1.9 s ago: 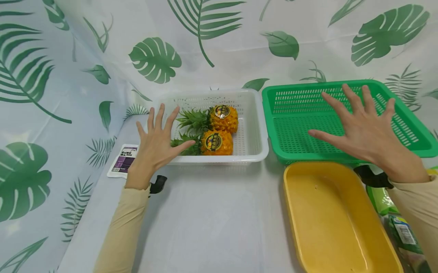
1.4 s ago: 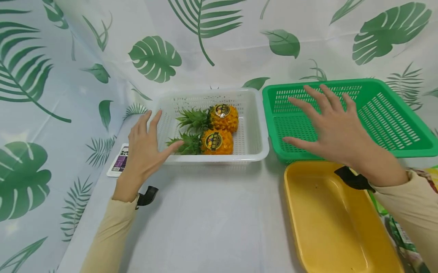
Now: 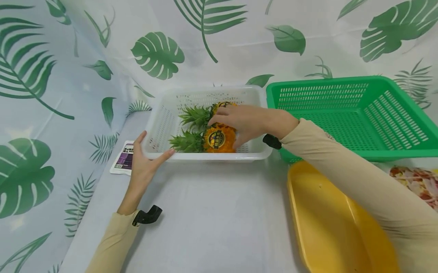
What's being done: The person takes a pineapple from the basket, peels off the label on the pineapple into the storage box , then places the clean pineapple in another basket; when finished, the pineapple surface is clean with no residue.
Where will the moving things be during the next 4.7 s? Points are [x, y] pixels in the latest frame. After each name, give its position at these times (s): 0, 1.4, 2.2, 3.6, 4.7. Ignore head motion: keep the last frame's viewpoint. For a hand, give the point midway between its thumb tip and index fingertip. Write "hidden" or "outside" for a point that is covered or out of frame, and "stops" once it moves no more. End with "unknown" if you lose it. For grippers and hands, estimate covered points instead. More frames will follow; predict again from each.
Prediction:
small pineapple: [212, 140] [210, 143] [209, 142] [217, 128] [244, 203]
round black and gold label sticker: [216, 139] [216, 141] [216, 141] [233, 127] [260, 201]
right hand: [227, 137] [220, 145] [219, 146] [234, 134] [258, 203]

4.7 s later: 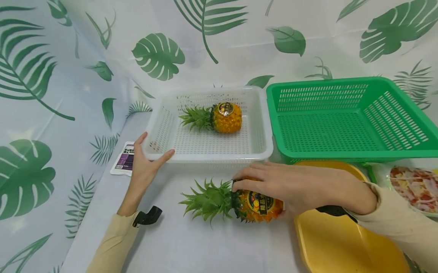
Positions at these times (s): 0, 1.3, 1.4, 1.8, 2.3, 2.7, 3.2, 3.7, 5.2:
small pineapple: [245, 203] [250, 199] [250, 199] [250, 200] [250, 199] [251, 199] [250, 198] [250, 195] [251, 188]
round black and gold label sticker: [261, 202] [262, 197] [262, 197] [262, 198] [261, 196] [262, 196] [259, 195] [258, 192] [258, 182]
left hand: [166, 141] [166, 143] [166, 143] [166, 139] [230, 192] [239, 196] [238, 192] [238, 192] [239, 186]
right hand: [259, 203] [261, 197] [260, 198] [260, 199] [259, 199] [260, 199] [260, 197] [264, 195] [256, 185]

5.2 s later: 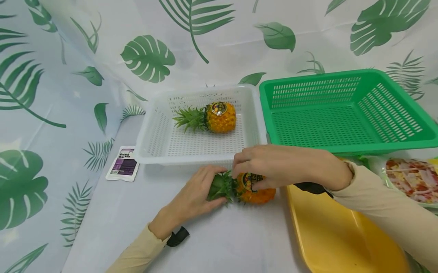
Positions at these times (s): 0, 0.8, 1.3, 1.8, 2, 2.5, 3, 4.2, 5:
round black and gold label sticker: [252, 181] [252, 181] [252, 181] [253, 180] [255, 180] [261, 183] [293, 183] [308, 213] [308, 213]
right hand: [250, 184] [254, 185] [254, 186] [254, 182] [255, 181] [269, 185] [301, 185] [312, 207] [308, 208]

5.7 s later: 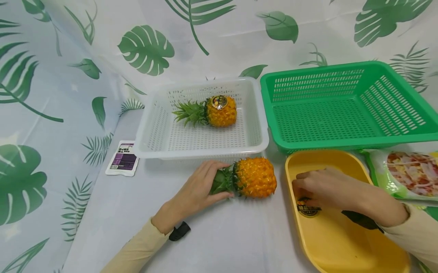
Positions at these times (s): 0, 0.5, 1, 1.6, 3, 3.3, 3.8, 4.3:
small pineapple: [248, 178] [247, 179] [248, 180] [249, 184] [250, 189] [250, 189] [258, 192] [296, 171]
left hand: [238, 180] [238, 181] [238, 183] [239, 187] [241, 190] [241, 191] [244, 196] [215, 162]
right hand: [310, 202] [311, 203] [280, 179] [263, 180] [259, 188] [260, 190] [268, 191] [309, 174]

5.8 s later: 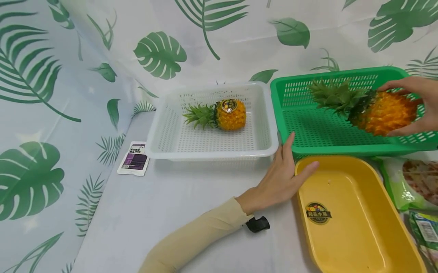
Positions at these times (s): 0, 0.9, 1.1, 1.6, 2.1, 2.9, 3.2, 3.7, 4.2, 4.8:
small pineapple: [374, 109] [366, 125] [367, 125] stops
left hand: [310, 145] [307, 135] [307, 135] [307, 136] [307, 136] [307, 137] [307, 136] [302, 147] [241, 173] [175, 144]
right hand: [389, 112] [387, 126] [385, 127] [379, 128] unknown

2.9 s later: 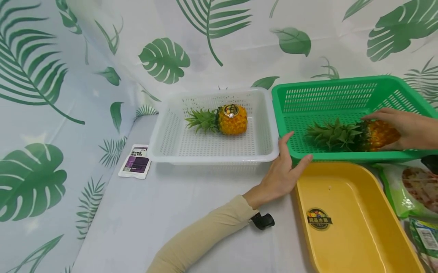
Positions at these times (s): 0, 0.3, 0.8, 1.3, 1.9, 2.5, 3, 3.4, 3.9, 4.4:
left hand: [308, 142] [308, 142] [303, 152] [243, 177] [177, 147] stops
right hand: [380, 135] [363, 130] [318, 123] [287, 117] [270, 102] [245, 94] [237, 103] [239, 111] [237, 116] [234, 120]

